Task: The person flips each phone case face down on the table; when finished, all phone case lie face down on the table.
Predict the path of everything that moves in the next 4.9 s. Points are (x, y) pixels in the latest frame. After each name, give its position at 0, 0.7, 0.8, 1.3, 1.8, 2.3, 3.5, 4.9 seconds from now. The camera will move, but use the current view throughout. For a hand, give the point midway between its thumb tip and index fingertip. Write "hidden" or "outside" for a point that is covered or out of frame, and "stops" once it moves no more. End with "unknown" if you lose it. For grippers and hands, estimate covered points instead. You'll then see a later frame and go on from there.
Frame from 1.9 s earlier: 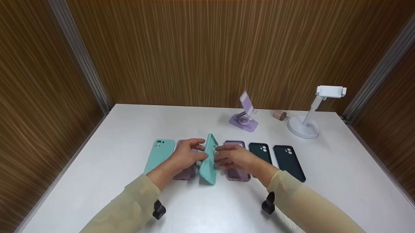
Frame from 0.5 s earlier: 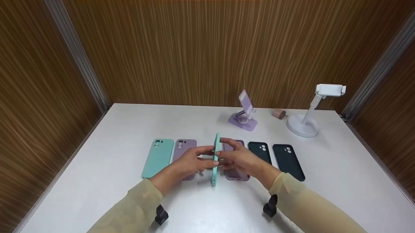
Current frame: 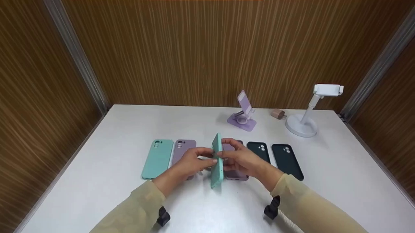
mint green phone case: (217, 161) (218, 153) (217, 153) (211, 153) (211, 154) (211, 155) (209, 157) (209, 160)
left hand: (220, 155) (218, 150) (217, 149) (208, 146) (207, 144) (207, 145) (206, 148) (206, 151)

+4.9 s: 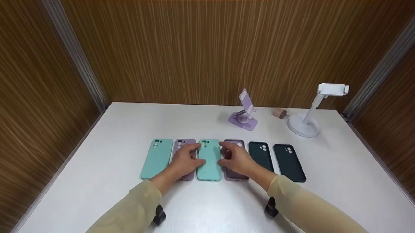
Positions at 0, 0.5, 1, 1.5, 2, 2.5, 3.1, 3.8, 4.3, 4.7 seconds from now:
left hand: (206, 151) (208, 143) (228, 148) (231, 151) (232, 153) (232, 155) (230, 155) (231, 152) (234, 149) (235, 148)
right hand: (222, 151) (233, 144) (248, 146) (248, 151) (245, 153) stops

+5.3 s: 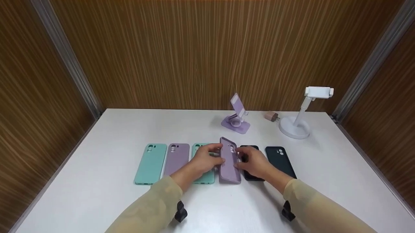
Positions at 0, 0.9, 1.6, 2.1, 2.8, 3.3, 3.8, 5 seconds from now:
lilac phone case: (230, 161) (230, 160) (231, 160) (232, 161) (235, 161) (237, 159) (236, 151) (230, 159)
left hand: (227, 151) (227, 151) (230, 150) (233, 151) (235, 155) (235, 155) (233, 147) (225, 150)
right hand: (238, 155) (238, 154) (238, 151) (239, 148) (237, 148) (241, 145) (244, 139) (241, 148)

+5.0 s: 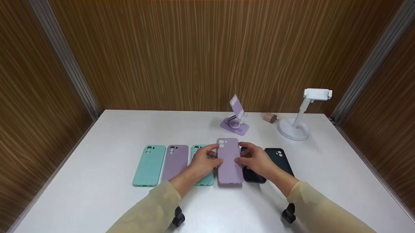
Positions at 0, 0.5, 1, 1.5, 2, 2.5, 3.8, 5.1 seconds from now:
left hand: (224, 151) (224, 154) (224, 155) (223, 154) (224, 154) (223, 151) (248, 155) (250, 159)
right hand: (241, 149) (240, 153) (241, 154) (239, 155) (239, 156) (243, 153) (262, 157) (262, 158)

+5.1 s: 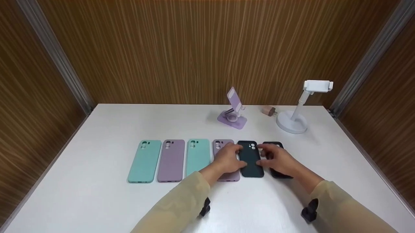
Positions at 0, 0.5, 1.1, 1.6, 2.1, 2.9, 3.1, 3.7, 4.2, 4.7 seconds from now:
left hand: (248, 153) (247, 154) (247, 149) (250, 148) (251, 149) (253, 149) (254, 148) (260, 148) (264, 150) (264, 152)
right hand: (260, 152) (261, 152) (262, 152) (262, 151) (262, 152) (261, 151) (261, 150) (264, 146) stops

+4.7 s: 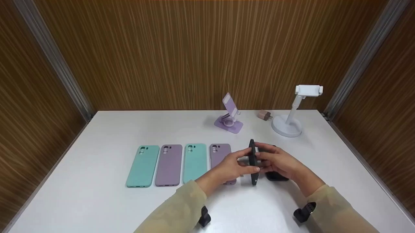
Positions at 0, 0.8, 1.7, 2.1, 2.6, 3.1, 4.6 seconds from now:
left hand: (259, 155) (257, 157) (250, 149) (248, 150) (247, 152) (246, 154) (245, 154)
right hand: (258, 148) (259, 151) (266, 145) (266, 148) (262, 150) (261, 151) (260, 153)

